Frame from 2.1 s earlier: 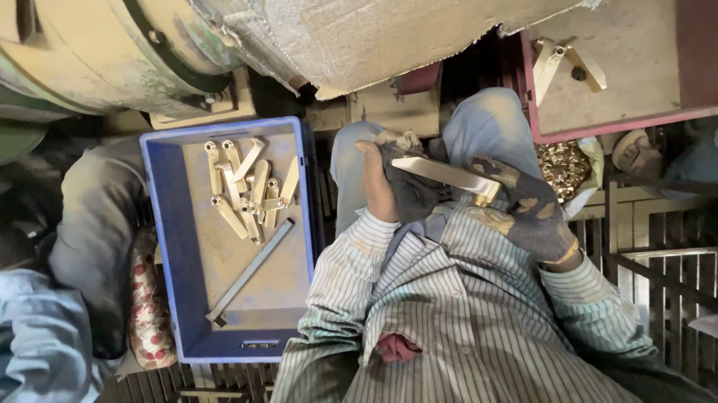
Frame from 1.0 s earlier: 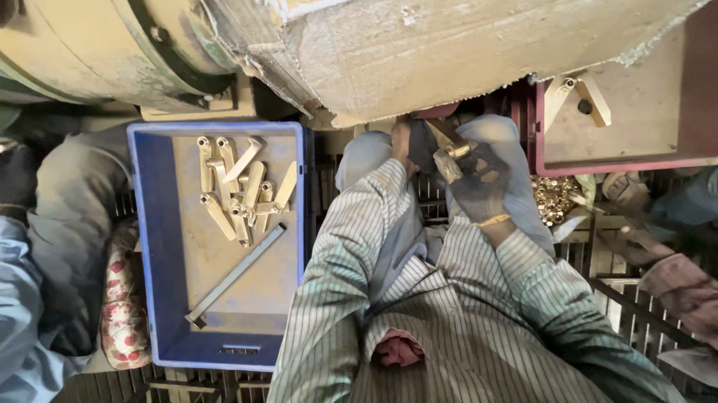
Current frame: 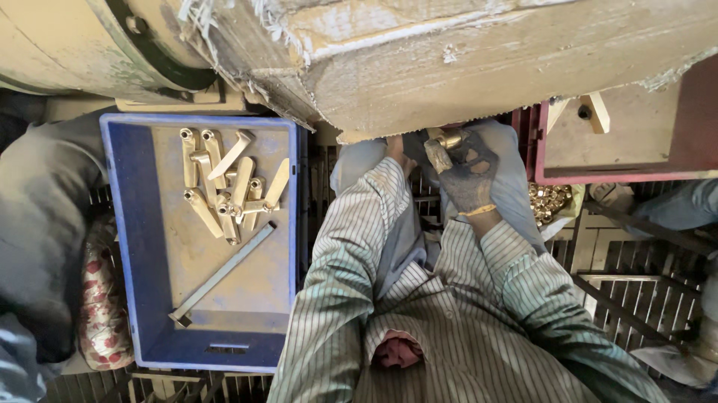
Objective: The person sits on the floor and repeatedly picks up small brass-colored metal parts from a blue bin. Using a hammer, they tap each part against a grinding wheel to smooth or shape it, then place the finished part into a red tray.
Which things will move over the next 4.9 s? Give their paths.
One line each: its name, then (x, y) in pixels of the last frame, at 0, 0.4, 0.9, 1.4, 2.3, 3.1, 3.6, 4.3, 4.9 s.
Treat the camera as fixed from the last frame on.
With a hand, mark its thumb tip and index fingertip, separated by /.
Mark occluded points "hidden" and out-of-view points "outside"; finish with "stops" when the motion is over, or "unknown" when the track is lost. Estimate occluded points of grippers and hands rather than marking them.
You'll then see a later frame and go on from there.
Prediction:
brass lever handle: (442, 135) (444, 138) (438, 132) (431, 126) (465, 244) (468, 212) (444, 142) (445, 142) (444, 167)
dark gray rag: (414, 148) (412, 150) (412, 152) (406, 140) (417, 254) (419, 199) (418, 147) (415, 155) (413, 180)
left hand: (397, 110)/(418, 115) (396, 112)/(417, 119) (393, 109)/(415, 119) (387, 99)/(405, 111) (369, 204)/(416, 203) (400, 140)/(427, 153) (403, 100)/(429, 104) (404, 117)/(418, 118) (388, 132)/(420, 142)
right hand: (432, 149)/(445, 137) (426, 145)/(439, 136) (423, 150)/(431, 143) (424, 136)/(437, 138) (490, 280)/(516, 245) (470, 254)/(490, 238) (432, 171)/(460, 147) (424, 141)/(443, 132) (454, 202)/(472, 191)

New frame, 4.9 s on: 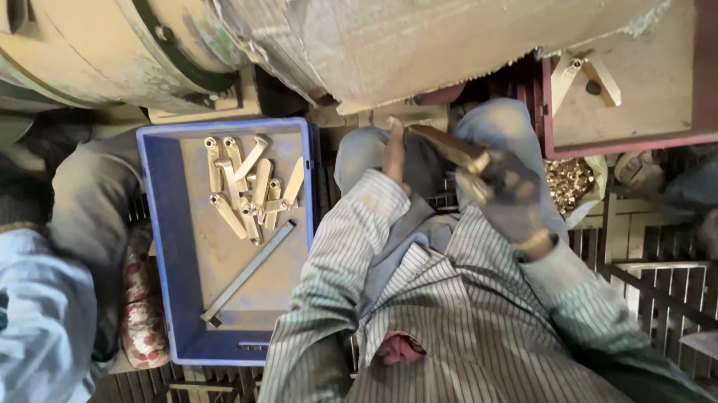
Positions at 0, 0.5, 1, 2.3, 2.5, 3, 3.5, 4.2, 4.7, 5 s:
brass lever handle: (449, 146) (469, 199) (465, 206) (358, 175) (286, 184) (301, 178) stops
brass lever handle: (604, 79) (604, 79) (604, 79) (604, 79) (604, 79) (604, 79) (604, 79) (615, 61) (690, 68) (630, 152)
dark gray rag: (422, 166) (427, 212) (427, 223) (379, 212) (317, 200) (345, 203) (367, 194) (354, 170) (351, 161) (373, 170)
left hand: (393, 120)/(425, 129) (372, 169)/(422, 159) (364, 190)/(418, 168) (342, 185)/(353, 168) (273, 190)/(297, 176) (323, 177)/(317, 167) (383, 192)/(364, 185) (369, 163)/(359, 161) (368, 156)/(357, 149) (389, 164)/(381, 152)
right hand: (458, 173)/(475, 161) (500, 239)/(521, 199) (494, 246)/(514, 204) (424, 231)/(419, 193) (433, 221)/(426, 192) (437, 216)/(432, 192) (458, 212)/(461, 191) (601, 72)/(616, 55) (711, 70)/(687, 60) (667, 128)/(633, 108)

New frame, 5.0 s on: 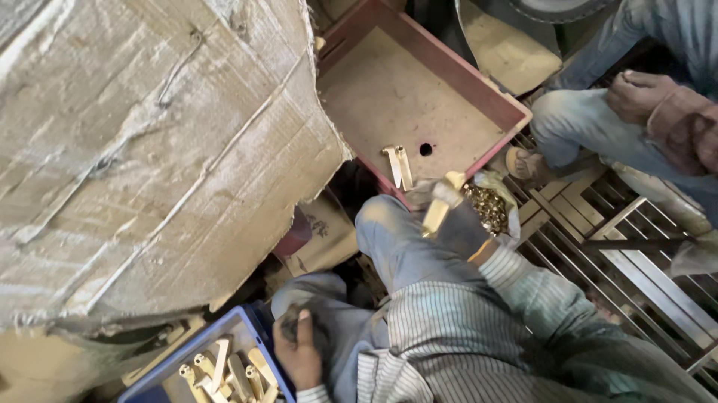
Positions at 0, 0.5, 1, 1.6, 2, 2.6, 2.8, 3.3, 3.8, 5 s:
brass lever handle: (442, 204) (364, 330) (384, 317) (381, 300) (354, 262) (350, 233) (350, 232) (351, 231) (351, 232) hidden
dark gray rag: (296, 327) (356, 357) (341, 336) (358, 328) (345, 282) (343, 253) (345, 252) (347, 253) (350, 256) (346, 266)
left hand: (304, 315)/(297, 309) (328, 320)/(352, 304) (342, 317)/(340, 316) (340, 312)/(332, 288) (302, 260)/(333, 249) (311, 237)/(327, 225) (311, 240)/(323, 229) (318, 243)/(324, 235) (326, 247)/(329, 240) (310, 251)/(326, 242)
right hand: (438, 183)/(418, 182) (358, 358)/(337, 325) (411, 325)/(396, 293) (415, 314)/(400, 283) (377, 271)/(371, 246) (352, 242)/(350, 225) (351, 242)/(348, 224) (348, 241)/(354, 229) (342, 241)/(344, 231) (329, 247)/(333, 244)

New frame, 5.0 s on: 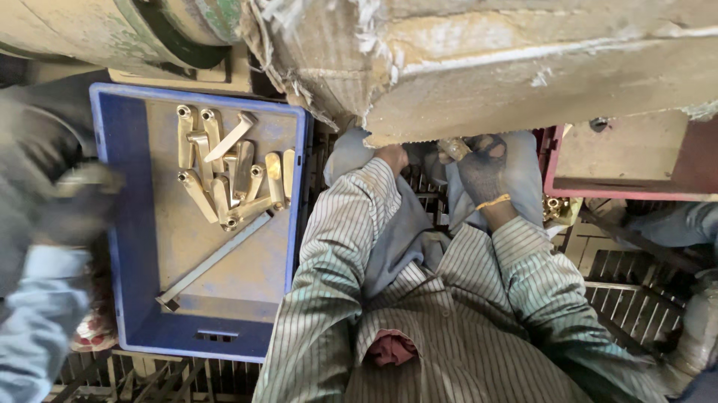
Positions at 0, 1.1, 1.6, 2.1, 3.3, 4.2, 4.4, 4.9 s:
brass lever handle: hidden (463, 266) (463, 260) (475, 215) (465, 143) (452, 133) (451, 133) (469, 240)
dark gray rag: (413, 153) (429, 276) (423, 258) (421, 187) (428, 153) (419, 148) (416, 142) (430, 237)
left hand: (397, 109)/(412, 110) (429, 259)/(421, 212) (382, 206)/(428, 207) (404, 129)/(433, 144) (416, 113)/(432, 112) (394, 99)/(418, 100) (397, 96)/(424, 107) (394, 179)/(444, 192)
right hand: (444, 139)/(449, 139) (482, 277)/(500, 243) (482, 285)/(506, 251) (495, 251)/(487, 222) (449, 146)/(461, 139) (440, 141)/(451, 145) (441, 151)/(457, 156) (493, 279)/(520, 249)

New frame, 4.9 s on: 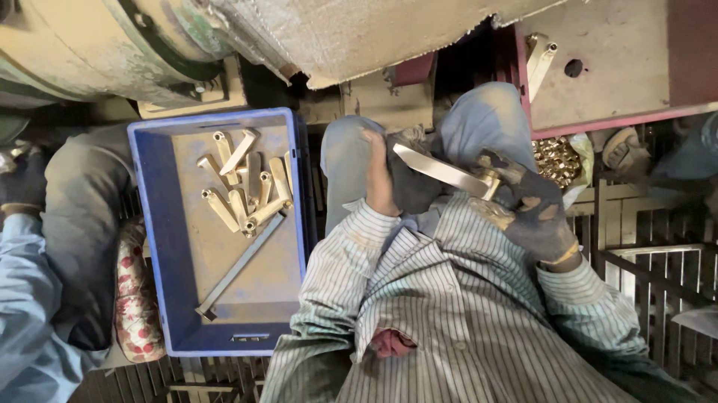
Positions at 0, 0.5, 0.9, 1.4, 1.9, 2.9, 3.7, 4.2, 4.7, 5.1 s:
brass lever handle: (444, 171) (447, 185) (456, 192) (461, 199) (457, 174) (432, 109) (431, 108) (433, 112) (431, 109) (429, 107)
dark gray rag: (413, 182) (414, 195) (423, 201) (429, 204) (428, 179) (407, 123) (404, 126) stops
left hand: (368, 134)/(416, 138) (362, 149)/(415, 155) (385, 154)/(423, 160) (419, 176)/(438, 163) (403, 127)/(432, 142) (401, 86)/(415, 88) (420, 125)/(408, 99) (420, 125)/(413, 107) (416, 116)/(409, 106) (411, 106)/(404, 103)
right hand: (474, 202)/(487, 162) (478, 217)/(488, 169) (475, 219)/(493, 184) (507, 202)/(473, 217) (466, 213)/(478, 190) (416, 119)/(430, 113) (409, 107)/(425, 97) (412, 112)/(423, 107) (412, 112)/(423, 113) (403, 106)/(410, 106)

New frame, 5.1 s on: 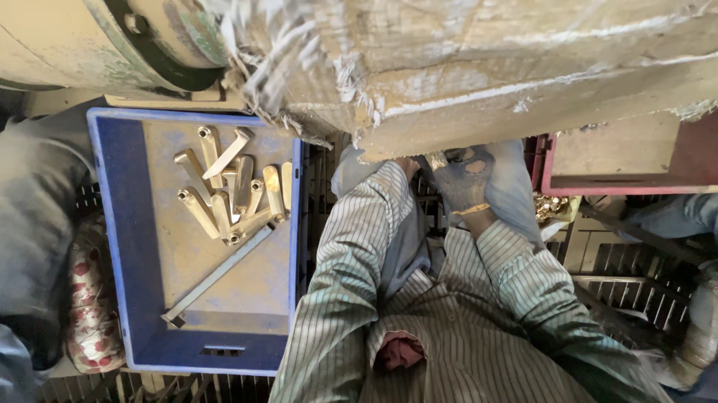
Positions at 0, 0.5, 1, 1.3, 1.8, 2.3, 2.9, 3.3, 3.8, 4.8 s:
brass lever handle: (450, 144) (448, 143) (457, 238) (459, 243) (462, 230) (453, 153) (448, 150) (449, 148) (451, 174) (458, 246)
dark gray rag: (414, 154) (414, 152) (418, 240) (421, 249) (424, 231) (423, 152) (417, 151) (414, 155) (416, 180) (419, 253)
left hand: (426, 131)/(416, 122) (397, 113)/(407, 124) (370, 186)/(417, 188) (368, 192)/(416, 188) (386, 169)/(427, 173) (421, 104)/(437, 112) (407, 108)/(427, 112) (398, 106)/(420, 110) (388, 98)/(412, 101) (362, 203)/(414, 201)
right hand: (429, 149)/(436, 149) (443, 166)/(453, 166) (469, 280)/(495, 243) (473, 280)/(501, 243) (470, 276)/(491, 241) (442, 184)/(458, 173) (437, 159)/(454, 151) (431, 154)/(443, 147) (453, 141)/(441, 141) (493, 286)/(505, 242)

